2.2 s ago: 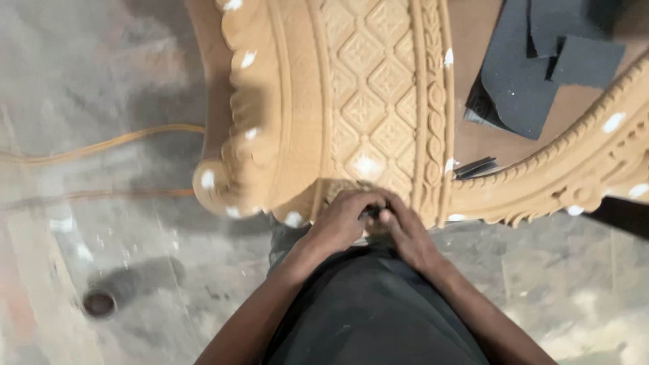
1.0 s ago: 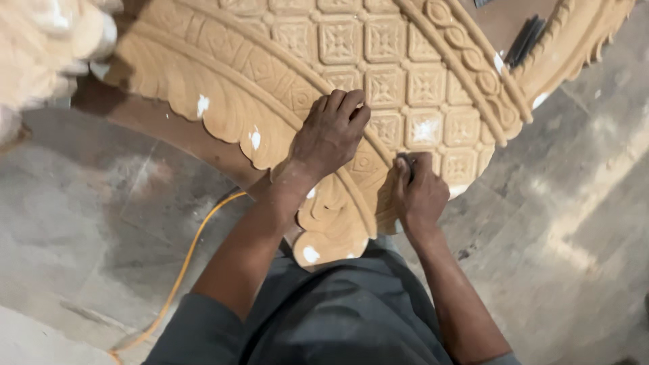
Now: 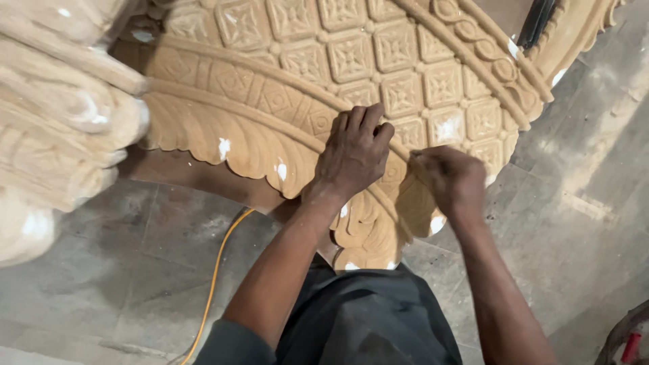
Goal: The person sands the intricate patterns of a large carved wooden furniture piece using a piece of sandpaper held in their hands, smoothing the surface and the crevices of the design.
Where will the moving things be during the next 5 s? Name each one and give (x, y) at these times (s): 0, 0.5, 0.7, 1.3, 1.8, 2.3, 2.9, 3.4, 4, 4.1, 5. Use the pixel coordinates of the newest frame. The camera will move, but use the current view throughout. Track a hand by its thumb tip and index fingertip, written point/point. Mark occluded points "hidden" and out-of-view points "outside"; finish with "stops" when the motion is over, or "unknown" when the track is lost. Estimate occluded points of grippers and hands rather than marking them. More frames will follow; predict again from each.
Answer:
small folded piece of dark sandpaper: (418, 156) (442, 163) (430, 151) (446, 155) (441, 121) (450, 149) (448, 133) (487, 130) (457, 145) (456, 134) (462, 162)
left hand: (381, 139)/(381, 132) (385, 135)/(384, 126) (383, 135)/(383, 126) (362, 108)/(359, 89) (361, 105)/(360, 87) (358, 104)/(359, 83) (355, 103)/(362, 82) (354, 100)/(360, 82) (354, 98)/(359, 81) (355, 99)/(359, 82) (355, 94)/(361, 76)
right hand: (422, 158)/(422, 154) (431, 159)/(434, 157) (429, 150)/(429, 146) (441, 146)/(442, 144) (444, 129)/(439, 118) (448, 146)/(445, 140) (442, 127)/(450, 131) (482, 125)/(484, 129) (447, 138)/(452, 140) (445, 124)/(449, 128) (449, 151)/(458, 157)

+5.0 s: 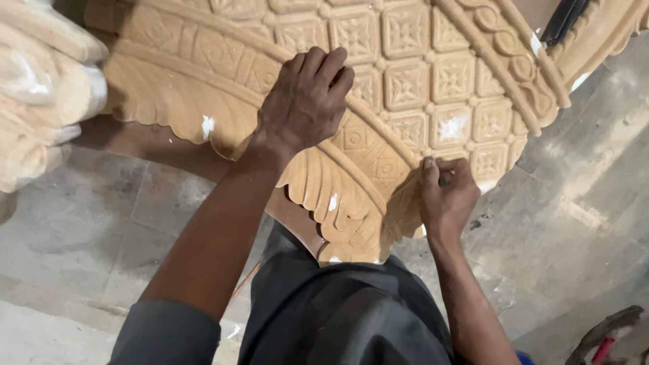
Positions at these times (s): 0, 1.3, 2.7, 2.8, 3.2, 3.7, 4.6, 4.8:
small folded piece of dark sandpaper: (442, 174) (445, 108) (444, 81) (442, 68) (437, 96) (440, 95) (438, 27) (436, 9)
right hand: (430, 161)/(439, 168) (438, 101)/(441, 103) (436, 66)/(446, 81) (434, 59)/(442, 68) (431, 83)/(435, 98) (434, 91)/(439, 95) (436, 23)/(443, 34) (430, 3)/outside

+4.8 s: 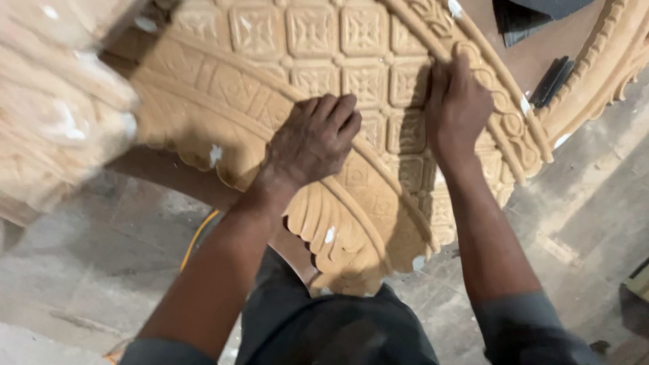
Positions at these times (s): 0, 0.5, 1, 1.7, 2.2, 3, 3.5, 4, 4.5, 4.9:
small folded piece of dark sandpaper: (442, 69) (436, 94) (459, 74) (428, 118) (393, 126) (385, 132) (368, 155) (398, 130) (399, 152) (390, 85)
left hand: (346, 138)/(351, 120) (346, 138)/(352, 119) (344, 145)/(352, 126) (345, 140)/(348, 125) (337, 129)/(342, 117) (333, 139)/(336, 123) (331, 136)/(335, 118) (328, 134)/(331, 121) (319, 126)/(326, 112) (323, 120)/(338, 74)
right hand: (437, 64)/(447, 61) (439, 91)/(440, 100) (449, 66)/(455, 75) (425, 116)/(433, 120) (385, 127)/(396, 136) (382, 127)/(390, 137) (361, 161)/(369, 166) (394, 131)/(401, 135) (400, 149)/(412, 154) (381, 74)/(392, 86)

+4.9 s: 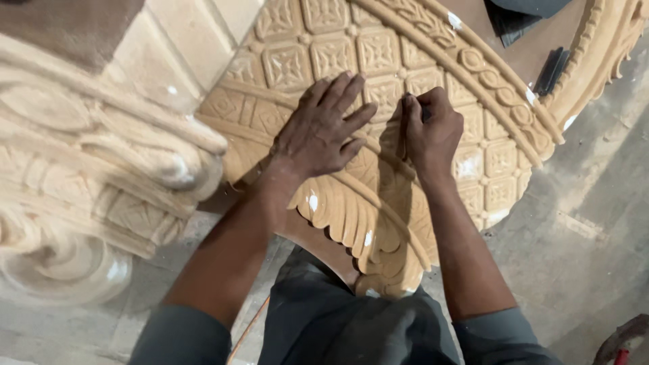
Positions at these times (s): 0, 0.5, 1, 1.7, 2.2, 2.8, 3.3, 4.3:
small folded piece of dark sandpaper: (418, 105) (416, 81) (411, 98) (402, 107) (444, 87) (407, 61) (402, 24) (365, 119)
left hand: (364, 142)/(375, 101) (363, 138)/(369, 98) (363, 135)/(368, 94) (364, 132)/(370, 90) (361, 136)/(365, 95) (358, 131)/(361, 88) (359, 136)/(361, 95) (297, 106)/(298, 76)
right hand: (410, 97)/(420, 106) (407, 72)/(419, 86) (409, 91)/(416, 100) (399, 118)/(402, 115) (438, 79)/(449, 96) (399, 44)/(410, 51) (397, 25)/(405, 33) (361, 110)/(369, 121)

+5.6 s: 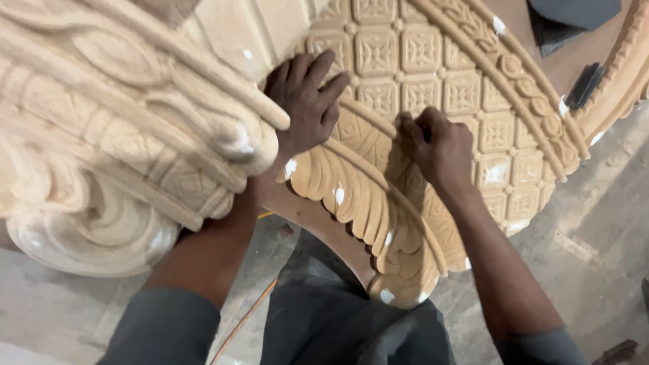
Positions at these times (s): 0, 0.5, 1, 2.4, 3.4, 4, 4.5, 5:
small folded piece of dark sandpaper: (418, 126) (425, 80) (408, 29) (416, 34) (365, 70) (360, 83) (364, 76) (363, 73)
left hand: (331, 97)/(344, 72) (330, 98)/(340, 70) (335, 91)/(346, 57) (330, 93)/(343, 62) (324, 101)/(339, 62) (322, 101)/(337, 65) (317, 99)/(331, 64) (314, 95)/(327, 62)
right hand: (409, 109)/(425, 125) (413, 63)/(424, 83) (401, 23)/(412, 39) (408, 19)/(418, 36) (357, 60)/(369, 68) (343, 71)/(359, 86) (348, 83)/(358, 80) (348, 28)/(349, 19)

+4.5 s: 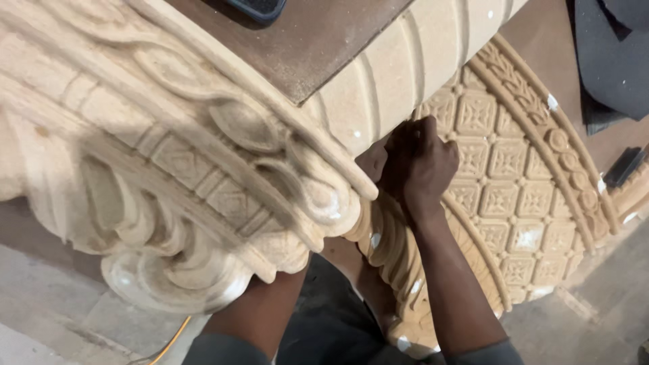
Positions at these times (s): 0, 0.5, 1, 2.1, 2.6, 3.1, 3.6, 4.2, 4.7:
small folded piece of dark sandpaper: (416, 134) (414, 130) (412, 126) hidden hidden hidden hidden hidden (500, 50)
left hand: (365, 145)/(386, 117) (364, 143)/(384, 116) (364, 136)/(383, 110) (372, 123)/(387, 96) (377, 120)/(388, 93) (369, 131)/(376, 110) (371, 133)/(375, 113) (371, 124)/(371, 105) (366, 120)/(363, 102)
right hand: (398, 136)/(409, 136) (407, 86)/(409, 78) (408, 122)/(408, 124) (432, 65)/(425, 74) (419, 59)/(419, 61) (421, 61)/(436, 64) (412, 34)/(433, 27) outside/(460, 11) (490, 40)/(489, 46)

